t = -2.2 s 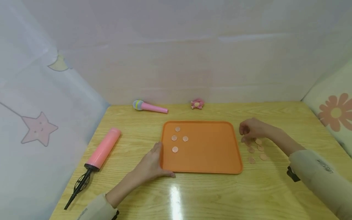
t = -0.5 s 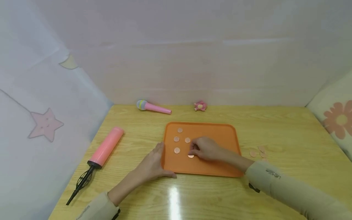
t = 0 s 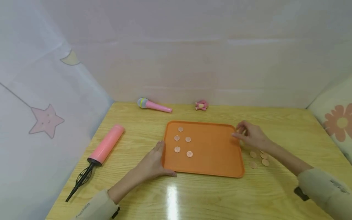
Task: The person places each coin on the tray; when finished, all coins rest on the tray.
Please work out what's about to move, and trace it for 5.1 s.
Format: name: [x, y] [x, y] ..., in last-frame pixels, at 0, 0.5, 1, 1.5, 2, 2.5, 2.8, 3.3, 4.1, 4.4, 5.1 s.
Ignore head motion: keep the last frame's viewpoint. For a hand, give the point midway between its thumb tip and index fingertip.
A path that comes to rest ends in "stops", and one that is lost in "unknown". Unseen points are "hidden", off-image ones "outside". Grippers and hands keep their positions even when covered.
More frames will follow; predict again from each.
pink coin: hidden [262, 149] [261, 149] [260, 149] [227, 148] [210, 154] stops
pink coin: [265, 163] [265, 163] [265, 163] [265, 163] [265, 163] [265, 163] [265, 163] [266, 159] [267, 156] [248, 135] [191, 132]

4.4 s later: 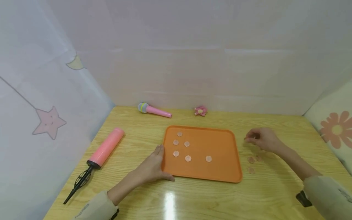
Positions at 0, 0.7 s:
pink coin: [246, 140] [190, 136]
right hand: [240, 142] [185, 135]

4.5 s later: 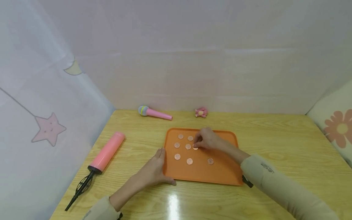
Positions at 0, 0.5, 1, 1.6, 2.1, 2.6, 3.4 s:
pink coin: [254, 162] [254, 162] [254, 162] [254, 161] [253, 160] [252, 160] [210, 135]
right hand: [189, 146] [206, 140] [249, 162] [249, 162] [247, 162] [247, 160] [207, 134]

